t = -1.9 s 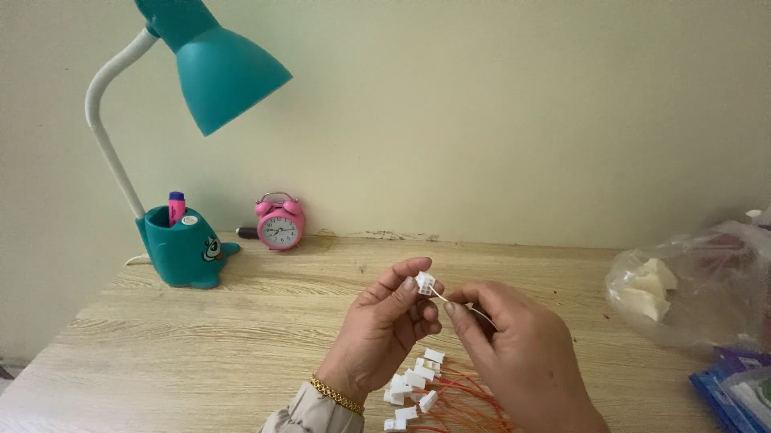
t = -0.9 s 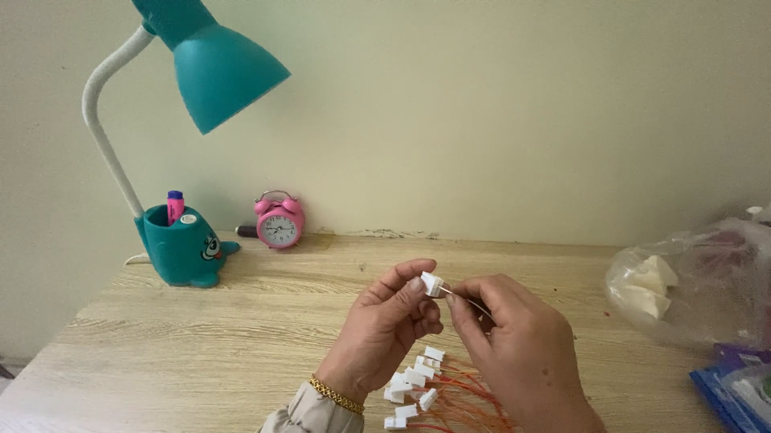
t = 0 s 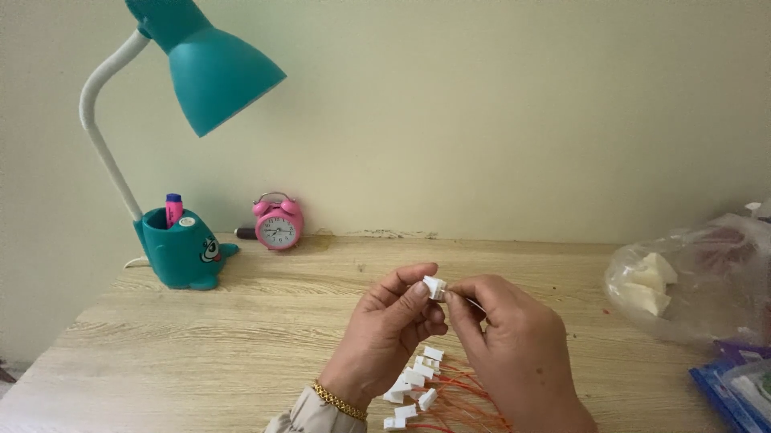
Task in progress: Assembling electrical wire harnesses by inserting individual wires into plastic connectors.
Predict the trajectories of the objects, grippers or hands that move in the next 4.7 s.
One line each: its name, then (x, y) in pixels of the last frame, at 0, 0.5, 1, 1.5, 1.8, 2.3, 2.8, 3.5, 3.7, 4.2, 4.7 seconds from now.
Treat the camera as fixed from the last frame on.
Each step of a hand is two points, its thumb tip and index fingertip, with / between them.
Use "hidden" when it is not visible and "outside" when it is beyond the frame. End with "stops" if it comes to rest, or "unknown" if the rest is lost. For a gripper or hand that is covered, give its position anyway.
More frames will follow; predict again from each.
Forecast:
white plastic connector: (434, 287) (425, 282) (423, 286) (426, 348) (425, 358) (428, 352) (426, 363) (426, 363) (426, 363) hidden hidden
thin white wire: (475, 304) (446, 290) (444, 291) (440, 346) (439, 355) (459, 372) (480, 390) stops
bundle of orange wires with white connectors: (443, 393) (443, 393) (443, 393) (443, 393) (443, 393) (443, 393) (443, 393) (442, 392) (438, 393) (428, 410) (466, 416)
left hand: (425, 290)/(434, 271) (416, 280)/(425, 268) (405, 273)/(420, 266) (351, 279)/(354, 265) (366, 341)/(368, 313) (395, 335)/(397, 316) (428, 324)/(433, 318) (376, 364)/(374, 330) (374, 372)/(369, 330) (428, 383)/(426, 337) outside/(446, 383)
right hand: (455, 300)/(455, 297) (456, 302)/(455, 293) (453, 296)/(455, 297) (454, 341)/(455, 350) (447, 348)/(448, 352) (441, 358)/(438, 358) (448, 348)/(454, 346) (429, 416)/(446, 347) outside/(438, 350) outside/(421, 383) (567, 378)/(563, 348)

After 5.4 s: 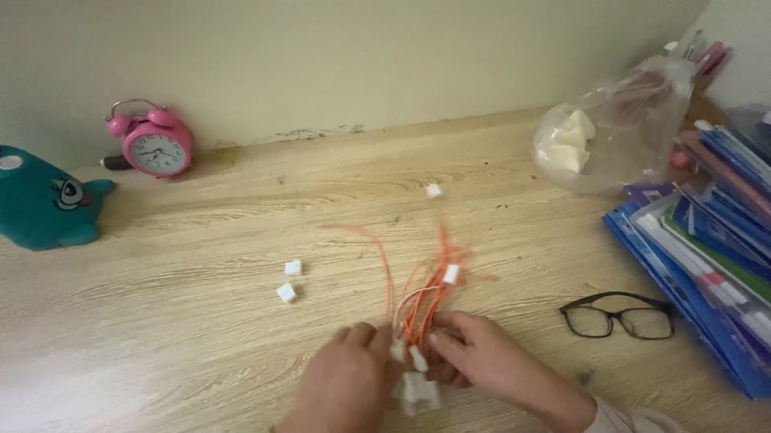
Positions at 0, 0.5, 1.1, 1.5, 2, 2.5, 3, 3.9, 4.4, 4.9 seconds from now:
thin white wire: (410, 296) (403, 303) (402, 335) (401, 359) (402, 365) (404, 371) hidden hidden hidden hidden
bundle of orange wires with white connectors: (419, 325) (422, 301) (392, 320) (388, 325) (351, 319) (374, 332) (384, 317) stops
small white plastic connector: (293, 268) (293, 268) (243, 382) (283, 361) (324, 341) (323, 338) (340, 203) (345, 201) (357, 195) (356, 197)
small white plastic connector: (287, 292) (287, 292) (290, 358) (307, 366) (307, 366) (307, 366) (307, 366) hidden hidden hidden
long white plastic connector: (451, 274) (404, 261) (361, 302) (366, 303) (370, 296) stops
left hand: (394, 365)/(389, 338) (462, 377)/(453, 352) (384, 353)/(393, 339) (320, 335)/(323, 316) (334, 378)/(324, 355) (341, 372)/(331, 355) (346, 213)/(339, 192) (336, 202)/(334, 196) (346, 197)/(350, 176) (337, 188)/(342, 187)
right hand: (428, 338)/(411, 332) (428, 332)/(440, 307) (422, 348)/(414, 325) (403, 323)/(408, 316) (373, 337)/(391, 338) (371, 305)/(400, 310) (365, 279)/(380, 283) (378, 238)/(378, 242) (379, 232)/(376, 234) (382, 226)/(384, 232)

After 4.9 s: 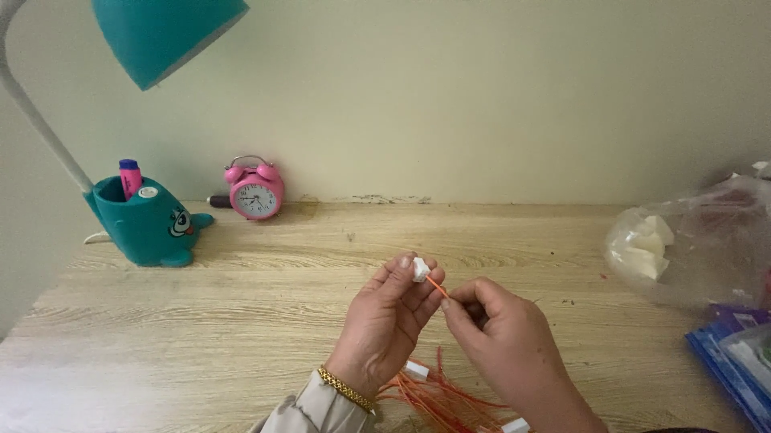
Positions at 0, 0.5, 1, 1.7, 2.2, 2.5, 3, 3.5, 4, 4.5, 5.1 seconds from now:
small white plastic connector: (420, 269) (423, 270) (427, 272) (434, 279) (435, 279) (437, 283) (439, 286) (442, 289) (443, 290) (441, 289) (433, 281)
single orange wire: (438, 289) (443, 285) (444, 283) (462, 296) (463, 297) (467, 303) (469, 308) (466, 309) (458, 302) stops
left hand: (410, 262)/(414, 260) (413, 264)/(415, 265) (416, 270)/(418, 263) (421, 274)/(424, 265) (422, 274)/(423, 269) (429, 276)/(421, 272) (429, 275)/(428, 275) (433, 279)/(427, 279) (431, 280)/(427, 283) (430, 281)/(423, 283) (424, 273)/(420, 273)
right hand: (448, 306)/(449, 312) (451, 303)/(451, 304) (450, 298)/(449, 296) (455, 293)/(451, 292) (453, 292)/(451, 292) (457, 295)/(457, 302) (460, 300)/(458, 305) (461, 303)/(459, 312) (458, 302)/(457, 309) (456, 300)/(456, 309) (444, 297)/(444, 294)

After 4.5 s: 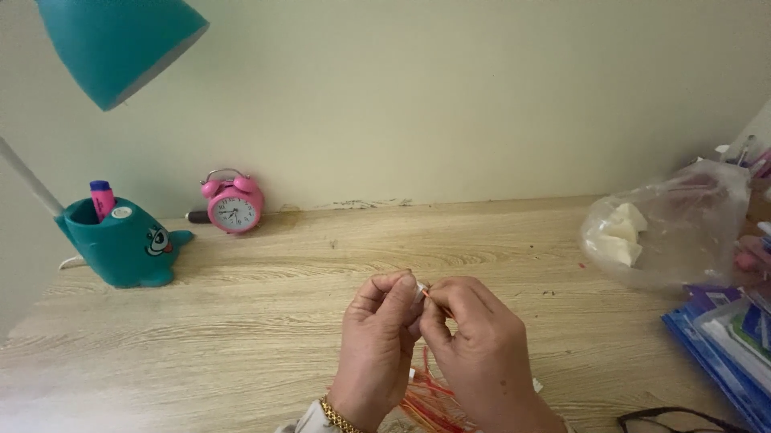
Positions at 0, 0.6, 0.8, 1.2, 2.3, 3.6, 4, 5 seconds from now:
small white plastic connector: (420, 290) (412, 283) (413, 282) (416, 284) (414, 282) (409, 278) (412, 301) (414, 302)
single orange wire: (429, 296) (433, 297) (431, 296) (431, 293) (424, 286) (425, 279) (439, 295) (453, 321)
left hand: (409, 283)/(403, 285) (403, 275)/(399, 276) (404, 276)/(398, 275) (406, 277)/(403, 278) (401, 277)/(401, 280) (396, 270)/(394, 272) (359, 258)/(361, 251) (403, 324)/(416, 309)
right hand: (433, 300)/(433, 309) (422, 298)/(422, 295) (424, 298)/(427, 298) (429, 298)/(429, 295) (425, 293)/(426, 288) (432, 288)/(429, 291) (441, 293)/(442, 299) (466, 313)/(462, 320)

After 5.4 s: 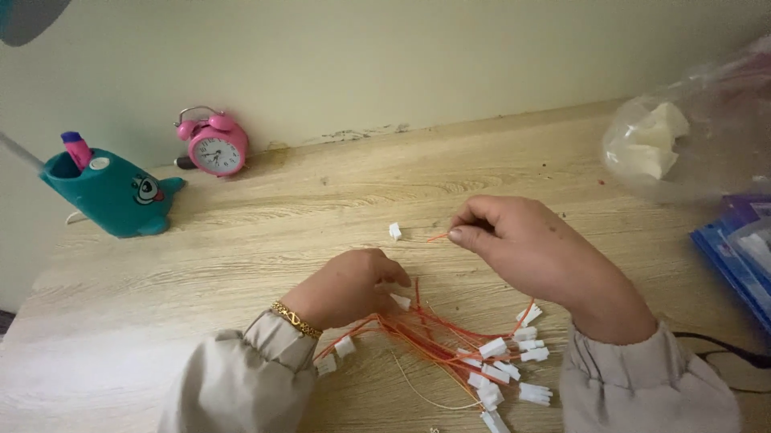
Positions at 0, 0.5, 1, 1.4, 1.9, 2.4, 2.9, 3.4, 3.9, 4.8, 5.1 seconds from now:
single orange wire: (441, 236) (432, 238) (434, 236) (435, 233) (462, 243) (440, 197) (426, 201) (439, 212) (432, 200) (437, 197) (436, 194)
long white plastic connector: (401, 302) (401, 307) (398, 317) (404, 315) (410, 212) (409, 183) (402, 177) (406, 183) (416, 183) (423, 181) (415, 175)
left hand: (401, 311)/(409, 285) (398, 308)/(402, 299) (395, 326)/(400, 310) (389, 321)/(402, 309) (417, 220)/(418, 208) (403, 185)/(406, 172) (395, 182)/(397, 158) (398, 186)/(408, 163) (408, 185)/(416, 163) (416, 182)/(417, 165) (406, 178)/(412, 153)
right hand: (461, 233)/(456, 243) (449, 235)/(449, 245) (453, 233)/(452, 245) (453, 231)/(452, 248) (444, 208)/(442, 219) (441, 194)/(446, 206) (433, 212)/(436, 221) (438, 212)/(441, 229) (437, 206)/(440, 212) (438, 198)/(439, 197) (441, 203)/(440, 187)

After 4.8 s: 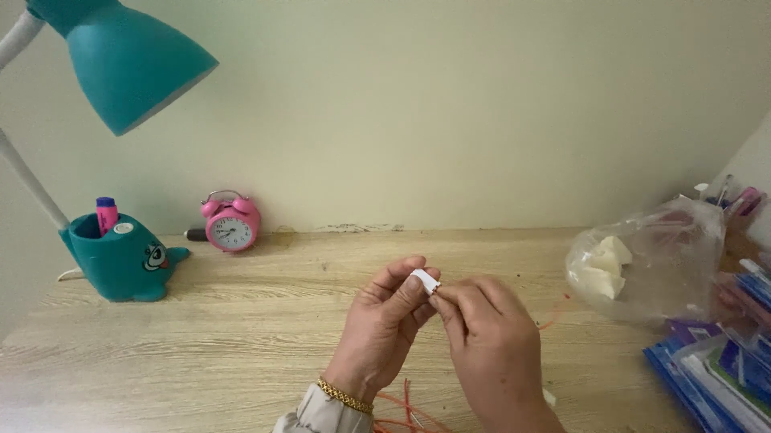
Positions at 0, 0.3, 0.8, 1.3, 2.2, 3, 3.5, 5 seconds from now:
single orange wire: (438, 295) (437, 292) (433, 301) (433, 303) (430, 302) (428, 301) (420, 298) (421, 298)
long white plastic connector: (426, 280) (420, 274) (422, 279) (421, 282) (418, 281) (418, 285) (411, 282) (409, 284)
left hand: (418, 280)/(420, 265) (411, 276)/(416, 255) (413, 277)/(420, 262) (415, 279)/(421, 268) (408, 279)/(419, 270) (411, 282)/(421, 272) (404, 281)/(409, 267) (404, 285)/(402, 275)
right hand: (439, 296)/(440, 295) (441, 300)/(440, 287) (434, 306)/(439, 310) (432, 308)/(440, 312) (424, 307)/(437, 312) (422, 316)/(436, 319) (419, 308)/(426, 308) (422, 305)/(428, 309)

